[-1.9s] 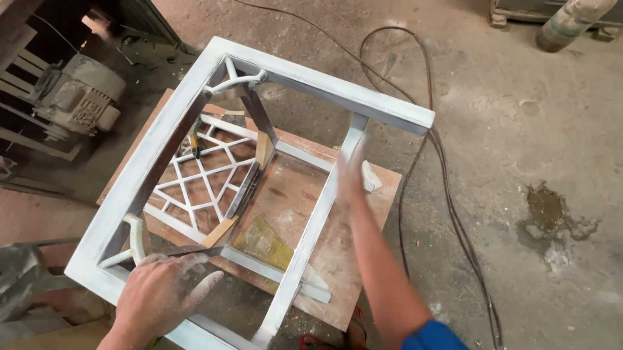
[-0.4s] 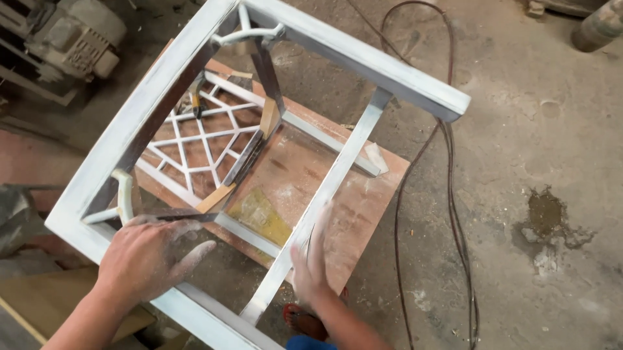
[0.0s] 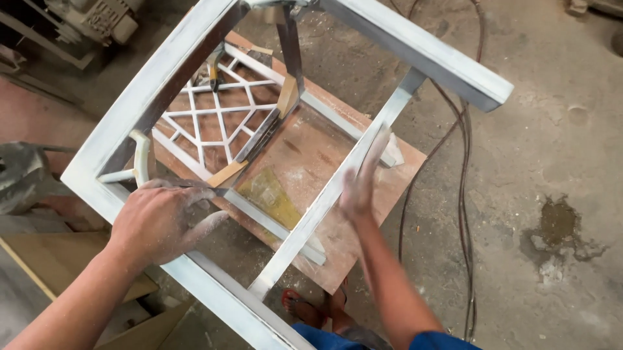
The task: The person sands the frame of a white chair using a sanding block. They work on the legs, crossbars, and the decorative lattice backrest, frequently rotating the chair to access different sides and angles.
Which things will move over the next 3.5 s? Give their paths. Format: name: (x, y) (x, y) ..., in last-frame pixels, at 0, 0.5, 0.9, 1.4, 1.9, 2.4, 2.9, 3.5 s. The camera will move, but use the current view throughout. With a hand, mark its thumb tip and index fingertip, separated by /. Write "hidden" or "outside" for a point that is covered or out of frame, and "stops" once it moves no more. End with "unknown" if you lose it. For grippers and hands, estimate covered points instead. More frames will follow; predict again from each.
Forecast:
folded grey sandpaper: hidden (379, 146) (348, 182) (292, 259) (301, 240) (315, 225) (377, 147) (362, 210)
left hand: (227, 219)/(210, 192) (226, 223)/(210, 202) (229, 222)/(208, 211) (228, 221)/(205, 210) (227, 222)/(211, 194) (231, 222)/(214, 197) (218, 216)/(208, 193) (172, 242)/(152, 217)
right hand: (350, 174)/(373, 148) (347, 189)/(364, 167) (332, 207)/(354, 176) (277, 298)/(298, 248) (301, 264)/(321, 222) (334, 229)/(324, 214) (374, 167)/(374, 135) (379, 206)/(377, 205)

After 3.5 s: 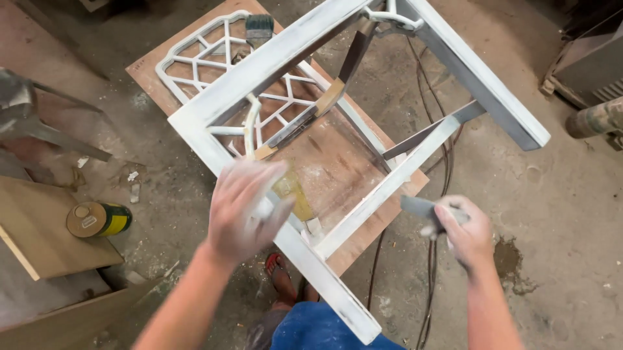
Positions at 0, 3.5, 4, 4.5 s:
folded grey sandpaper: (421, 208) hidden hidden (468, 232)
left hand: (294, 199)/(287, 172) (309, 281)/(297, 247) (358, 339)/(365, 319) (256, 247)/(278, 203)

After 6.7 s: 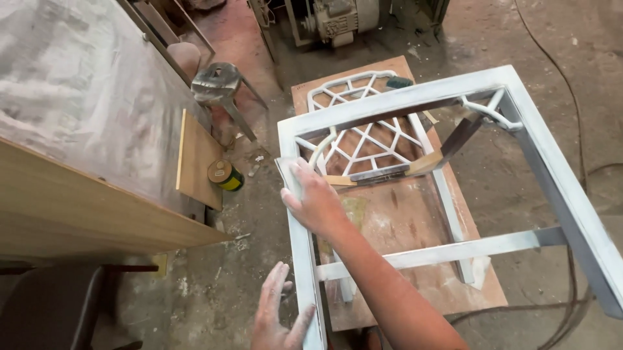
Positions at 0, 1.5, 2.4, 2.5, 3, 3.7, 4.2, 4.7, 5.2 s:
folded grey sandpaper: (289, 176) (291, 148) (289, 149) (289, 150) (291, 150) (291, 145) (288, 156) (288, 174) (371, 218)
left hand: (311, 306)/(286, 266) (309, 308)/(291, 252) (309, 309)/(291, 250) (306, 309)/(290, 249) (306, 310)/(288, 251) (306, 306)/(289, 249) (307, 312)/(290, 252) (303, 309)/(289, 251) (299, 292)/(285, 244)
right hand: (283, 190)/(290, 165) (297, 167)/(294, 130) (293, 169)/(285, 139) (293, 171)/(287, 138) (291, 168)/(288, 133) (288, 165)/(287, 128) (287, 177)/(286, 143) (287, 197)/(284, 161) (375, 249)/(377, 205)

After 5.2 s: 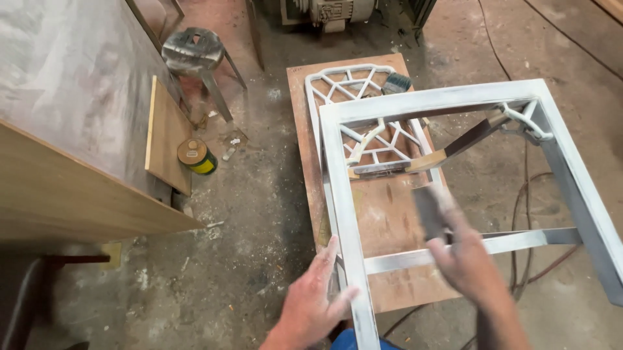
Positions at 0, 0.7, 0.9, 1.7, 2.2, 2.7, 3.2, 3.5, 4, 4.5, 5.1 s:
folded grey sandpaper: (429, 212) (379, 162) (360, 154) (342, 143) (342, 200) (332, 185) (325, 156) (330, 152) (367, 267) (364, 263) (362, 299)
left hand: (357, 288)/(335, 236) (333, 166)/(323, 152) (328, 164)/(317, 149) (332, 167)/(320, 146) (331, 168)/(320, 148) (327, 166)/(322, 149) (328, 165)/(324, 146) (326, 169)/(319, 151) (328, 169)/(319, 150) (330, 170)/(320, 150) (335, 171)/(320, 145)
right hand: (436, 244)/(434, 199) (385, 182)/(379, 135) (366, 177)/(360, 130) (346, 165)/(340, 121) (350, 220)/(329, 173) (347, 202)/(330, 169) (331, 174)/(326, 149) (333, 169)/(329, 135) (363, 311)/(364, 271) (360, 300)/(362, 257) (364, 339)/(357, 297)

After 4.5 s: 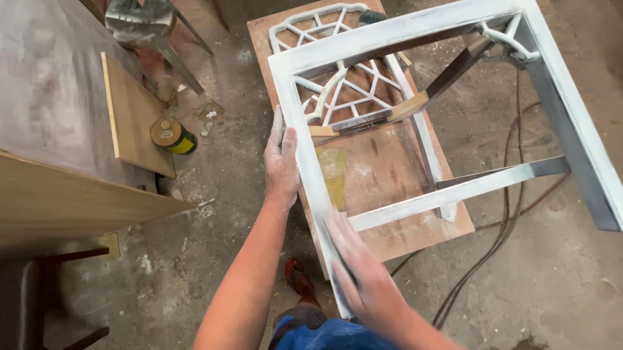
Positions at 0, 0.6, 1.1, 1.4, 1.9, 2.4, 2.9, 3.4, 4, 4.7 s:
folded grey sandpaper: (334, 226) (337, 262) (324, 215) (401, 339) (448, 331) (466, 245) (463, 245) (495, 272) outside (573, 32)
left hand: (290, 129)/(279, 109) (294, 129)/(279, 102) (296, 132)/(275, 99) (302, 136)/(302, 100) (315, 290)/(363, 279) (309, 240)/(319, 200) (358, 279)/(304, 239) unknown
right hand: (333, 264)/(331, 220) (342, 302)/(331, 261) (323, 243)/(318, 208) outside/(398, 327) (451, 348)/(452, 335) (475, 258)/(468, 248) (474, 252)/(471, 252) (504, 281)/(508, 279) outside (577, 35)/(541, 33)

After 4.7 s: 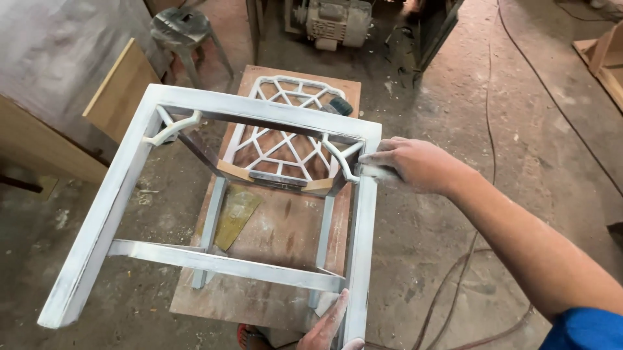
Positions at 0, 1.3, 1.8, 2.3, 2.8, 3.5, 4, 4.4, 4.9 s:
folded grey sandpaper: (378, 172) (366, 214) (351, 339) (364, 259) (389, 284) (447, 258) (406, 273) (338, 289) (219, 160)
left hand: (361, 342)/(346, 292) outside/(339, 329) (287, 291)/(284, 255) (286, 298)/(285, 256) (296, 290)/(286, 266) (178, 279)/(161, 243) (156, 288)/(133, 259) (86, 341)/(80, 324) (91, 276)/(67, 237)
right hand: (374, 175)/(360, 162) (371, 227)/(364, 225) (379, 339)/(346, 341) (381, 272)/(367, 268) (390, 301)/(389, 269) (449, 269)/(443, 253) (406, 295)/(404, 266) (326, 303)/(341, 288) (227, 168)/(227, 171)

